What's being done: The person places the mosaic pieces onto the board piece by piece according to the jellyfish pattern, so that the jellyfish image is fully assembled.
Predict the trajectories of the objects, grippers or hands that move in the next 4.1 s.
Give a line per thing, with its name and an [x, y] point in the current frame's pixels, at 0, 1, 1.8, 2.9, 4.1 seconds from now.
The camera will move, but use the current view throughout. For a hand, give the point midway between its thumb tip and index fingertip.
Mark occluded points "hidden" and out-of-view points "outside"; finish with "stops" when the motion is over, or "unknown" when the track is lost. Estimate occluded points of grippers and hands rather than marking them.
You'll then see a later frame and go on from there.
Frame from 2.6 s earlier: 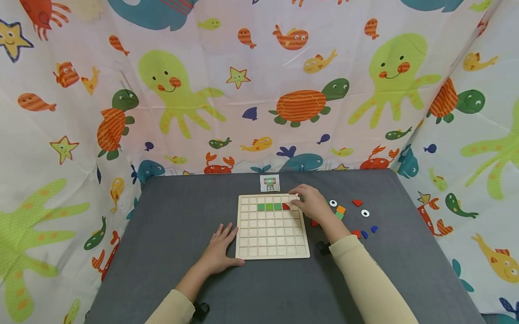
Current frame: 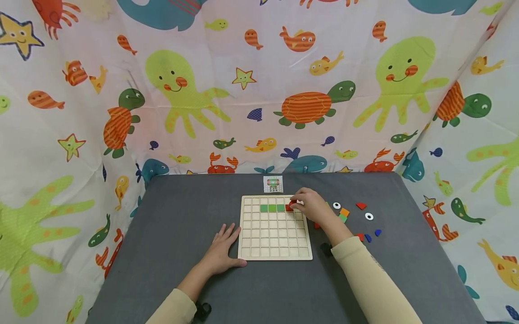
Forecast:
red quarter-circle tile: [293, 202] [273, 204] [258, 206] stops
right hand: [293, 203] [273, 205] [258, 208] [256, 209] [269, 207]

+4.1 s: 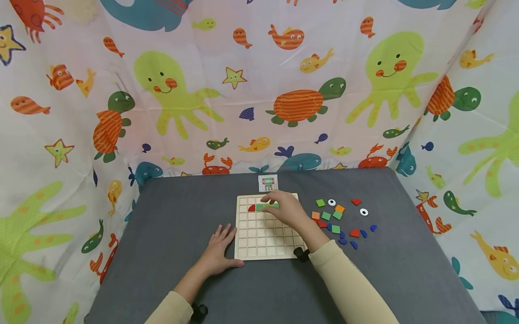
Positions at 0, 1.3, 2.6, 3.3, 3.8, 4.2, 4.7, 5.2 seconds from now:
orange square tile: [340, 209] hidden [338, 208] [339, 207] [331, 200] [322, 198] [311, 200] [302, 203]
right hand: [264, 206] [319, 206] [340, 208] [341, 208] [332, 201] [323, 199] [312, 201] [303, 204]

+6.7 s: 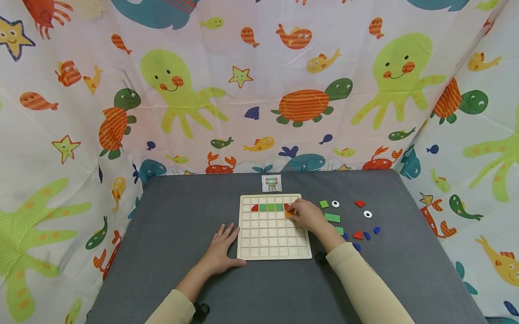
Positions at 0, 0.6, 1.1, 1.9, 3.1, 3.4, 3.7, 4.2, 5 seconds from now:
right hand: [289, 214] [293, 211] [306, 209] [323, 215] [323, 224] [323, 225] [321, 222] [322, 227] [322, 230]

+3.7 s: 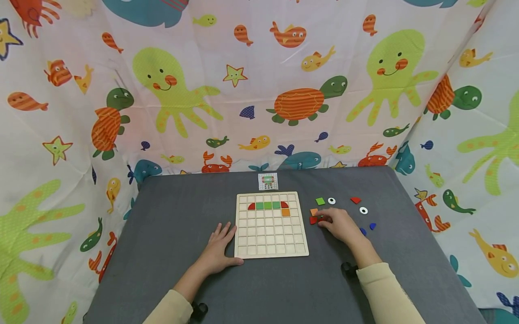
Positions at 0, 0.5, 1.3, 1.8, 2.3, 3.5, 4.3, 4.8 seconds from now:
red quarter-circle tile: [320, 221] [320, 224] [319, 227] [317, 225] [308, 221] [286, 219] stops
right hand: [317, 220] [318, 225] [318, 227] [317, 227] [308, 222] [286, 221] [287, 219] [304, 215]

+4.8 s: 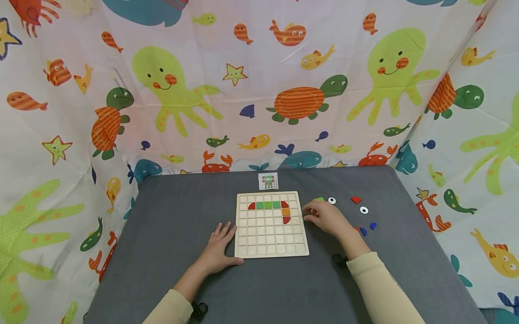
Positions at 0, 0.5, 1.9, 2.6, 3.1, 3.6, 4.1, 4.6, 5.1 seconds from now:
green square tile: hidden hidden [334, 211] [315, 207] [300, 208] [289, 211] [282, 215] [278, 220] [278, 220]
right hand: [304, 214] [326, 210] [335, 210] [316, 208] [301, 209] [290, 212] [283, 216] [280, 221] [280, 221]

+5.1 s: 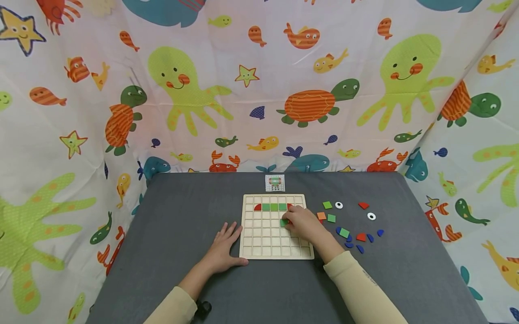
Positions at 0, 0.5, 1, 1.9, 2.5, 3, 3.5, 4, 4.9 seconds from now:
lime green square tile: [328, 204] [328, 204] [328, 204] [326, 204] [328, 205] [322, 203] [312, 204] [299, 208] [277, 220]
right hand: [286, 223] [285, 223] [299, 211] [324, 202] [326, 205] [322, 202] [311, 204] [299, 208] [278, 219]

